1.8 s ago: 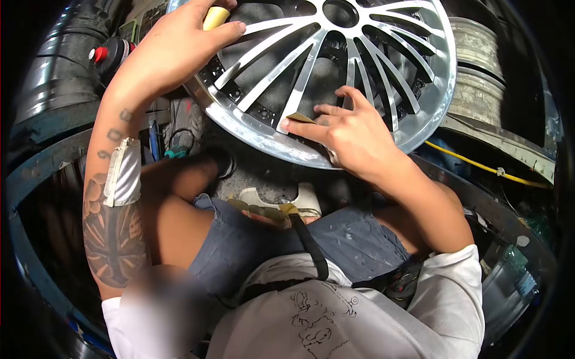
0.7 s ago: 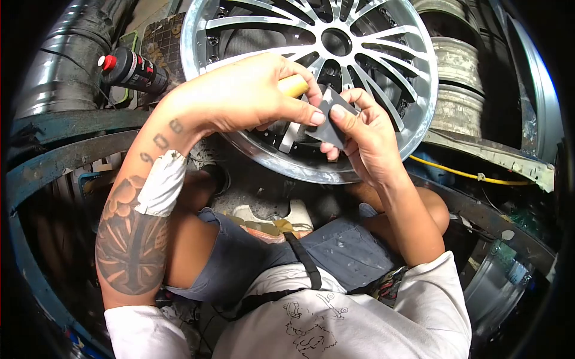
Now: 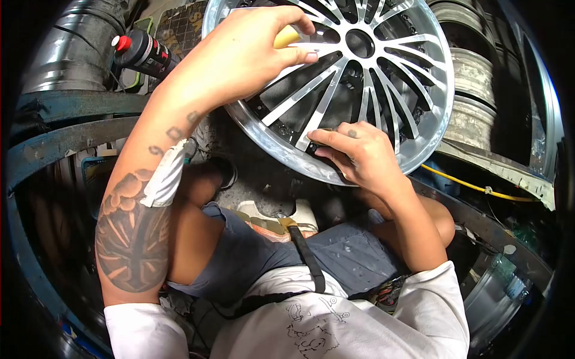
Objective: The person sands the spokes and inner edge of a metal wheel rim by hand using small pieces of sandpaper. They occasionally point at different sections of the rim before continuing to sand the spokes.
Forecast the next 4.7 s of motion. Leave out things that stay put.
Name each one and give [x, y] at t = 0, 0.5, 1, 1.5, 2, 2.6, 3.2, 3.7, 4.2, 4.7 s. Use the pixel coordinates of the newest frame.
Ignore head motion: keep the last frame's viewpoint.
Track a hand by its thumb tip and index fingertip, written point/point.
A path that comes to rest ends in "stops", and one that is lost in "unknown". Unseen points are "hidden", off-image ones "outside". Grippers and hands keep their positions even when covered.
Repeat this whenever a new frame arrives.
folded grey and yellow sandpaper piece: [323, 136] [320, 134] [317, 136] [313, 136] [316, 139] [310, 138] [320, 134] [316, 130] [340, 143] [322, 132]
rolled yellow sandpaper: [286, 37] [291, 45] [291, 47] [270, 41] [285, 54] [283, 55] [273, 55] [280, 61] [284, 71] [282, 65]
left hand: [312, 56]/[302, 32] [311, 59]/[305, 38] [301, 62]/[297, 42] [291, 55]/[283, 40] [294, 64]/[289, 49] [290, 66]/[285, 50] [282, 64]/[281, 49] [285, 77]/[282, 58] [291, 87]/[292, 63] [288, 82]/[287, 61]
right hand: [325, 154]/[319, 139] [321, 152]/[309, 139] [322, 152]/[309, 143] [332, 152]/[311, 145] [333, 154]/[315, 148] [330, 156]/[311, 144] [336, 150]/[318, 140] [331, 148]/[309, 133] [335, 146]/[334, 150] [323, 154]/[320, 137]

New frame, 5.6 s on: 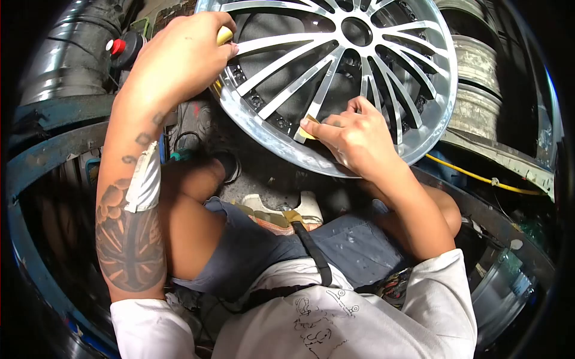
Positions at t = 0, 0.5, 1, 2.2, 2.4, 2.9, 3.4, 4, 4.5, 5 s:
folded grey and yellow sandpaper piece: [308, 127] [318, 139] [319, 133] [320, 115] [319, 116] [315, 111] [313, 112] [324, 117] [322, 113] [352, 105]
rolled yellow sandpaper: [224, 35] [242, 37] [250, 37] [249, 49] [248, 48] [250, 44] [247, 45] [254, 45] [270, 43] [278, 48]
left hand: [230, 45]/[223, 28] [245, 47]/[238, 29] [254, 51]/[246, 33] [253, 56]/[252, 34] [252, 58]/[252, 35] [253, 54]/[252, 32] [250, 53]/[246, 33] [250, 53]/[261, 36] [261, 50]/[271, 31] [280, 52]/[295, 39]
right hand: [326, 137]/[312, 127] [338, 146]/[319, 135] [333, 139]/[314, 130] [334, 125]/[317, 114] [339, 130]/[318, 117] [330, 133]/[315, 117] [334, 132]/[315, 115] [344, 132]/[323, 116] [342, 128]/[321, 119] [361, 132]/[355, 112]

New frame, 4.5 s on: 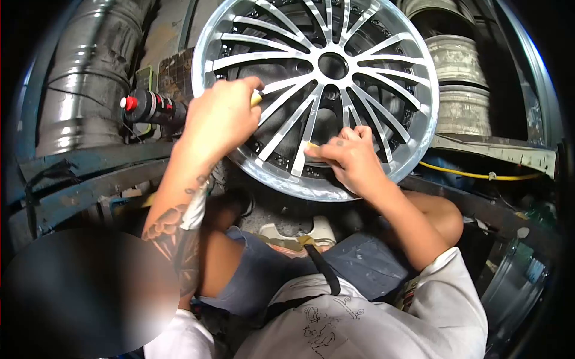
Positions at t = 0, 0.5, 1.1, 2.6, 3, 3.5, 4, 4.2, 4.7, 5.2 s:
folded grey and yellow sandpaper piece: [311, 148] [329, 141] [373, 130] [369, 192] [371, 178] [352, 171] [349, 142] [345, 144] [345, 154] [304, 166]
rolled yellow sandpaper: [256, 98] [262, 103] [322, 106] [345, 173] [344, 157] [325, 141] [313, 119] [311, 120] [303, 102] [268, 83]
left hand: [249, 106]/[256, 86] [264, 106]/[275, 91] [357, 118]/[347, 118] [351, 178]/[346, 166] [353, 163]/[346, 154] [355, 160]/[342, 157] [337, 145]/[327, 129] [336, 147]/[330, 133] [325, 123]/[316, 106] [280, 94]/[274, 78]
right hand: [330, 158]/[310, 154] [340, 162]/[332, 147] [424, 163]/[430, 125] [363, 282]/[362, 267] [365, 297]/[371, 288] [359, 176]/[356, 164] [359, 133]/[336, 140] [351, 145]/[346, 150] [337, 170]/[340, 163] [319, 177]/[312, 173]

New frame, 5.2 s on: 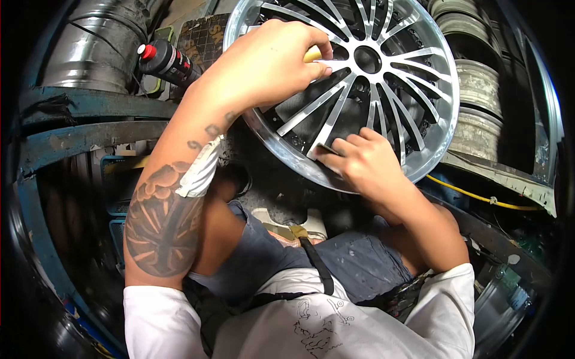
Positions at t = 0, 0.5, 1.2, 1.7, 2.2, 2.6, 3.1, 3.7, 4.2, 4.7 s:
folded grey and yellow sandpaper piece: [323, 150] [327, 151] [326, 152] [330, 151] [330, 155] [328, 149] [328, 149] [337, 152] [338, 151] [330, 152]
rolled yellow sandpaper: [312, 55] [289, 49] [293, 50] [292, 51] [311, 73] hidden hidden hidden hidden hidden
left hand: [323, 68]/[318, 52] [308, 67]/[301, 52] [308, 67]/[301, 53] [309, 65]/[302, 50] [327, 83]/[322, 72] [352, 295]/[355, 290] [361, 316]/[359, 310] stops
right hand: [338, 164]/[330, 159] [337, 165]/[331, 162] [337, 167]/[326, 160] [339, 164]/[331, 159] [338, 166]/[324, 159] [338, 164]/[323, 153] [339, 166]/[317, 152] [346, 167]/[326, 153] [346, 165]/[332, 152] [341, 168]/[321, 150]

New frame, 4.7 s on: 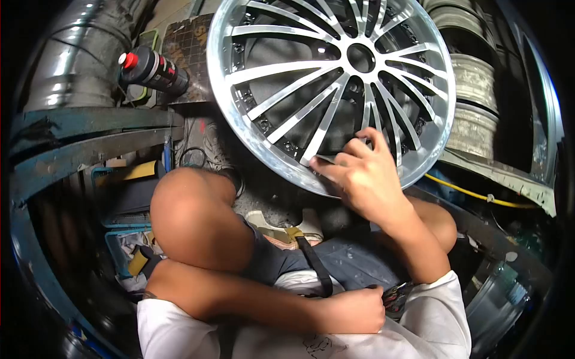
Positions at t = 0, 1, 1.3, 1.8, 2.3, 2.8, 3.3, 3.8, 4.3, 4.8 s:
folded grey and yellow sandpaper piece: [324, 160] [321, 147] [330, 138] [335, 137] [363, 139] [353, 144] [325, 152] [321, 151] [321, 151] [327, 154]
right hand: [336, 175]/[315, 158] [335, 165]/[311, 148] [336, 158]/[320, 143] [344, 157]/[325, 142] [351, 150]/[358, 150] [345, 161]/[350, 153] [326, 170]/[315, 159] [330, 166]/[311, 158] [334, 171]/[312, 161] [338, 170]/[319, 162]

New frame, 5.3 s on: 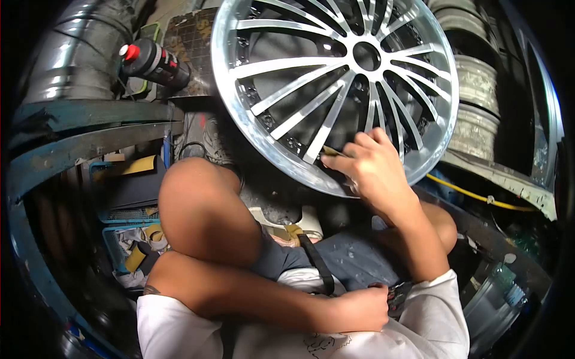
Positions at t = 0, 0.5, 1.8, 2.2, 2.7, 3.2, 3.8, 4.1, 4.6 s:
folded grey and yellow sandpaper piece: [332, 152] [341, 137] [316, 151] [319, 151] [349, 141] hidden hidden hidden hidden
left hand: [361, 318]/[357, 313] [362, 318]/[359, 312] [362, 321]/[361, 315] [362, 321]/[361, 314] [362, 319]/[358, 314] [361, 319]/[360, 314] [352, 328]/[351, 320] [347, 328]/[347, 321] [342, 326]/[345, 321]
right hand: [346, 170]/[328, 159] [346, 155]/[331, 145] [334, 168]/[314, 157] [334, 168]/[313, 157] [362, 166]/[342, 154] [365, 216]/[344, 205] [313, 206]/[291, 194] [314, 204]/[293, 190] [318, 196]/[300, 180]

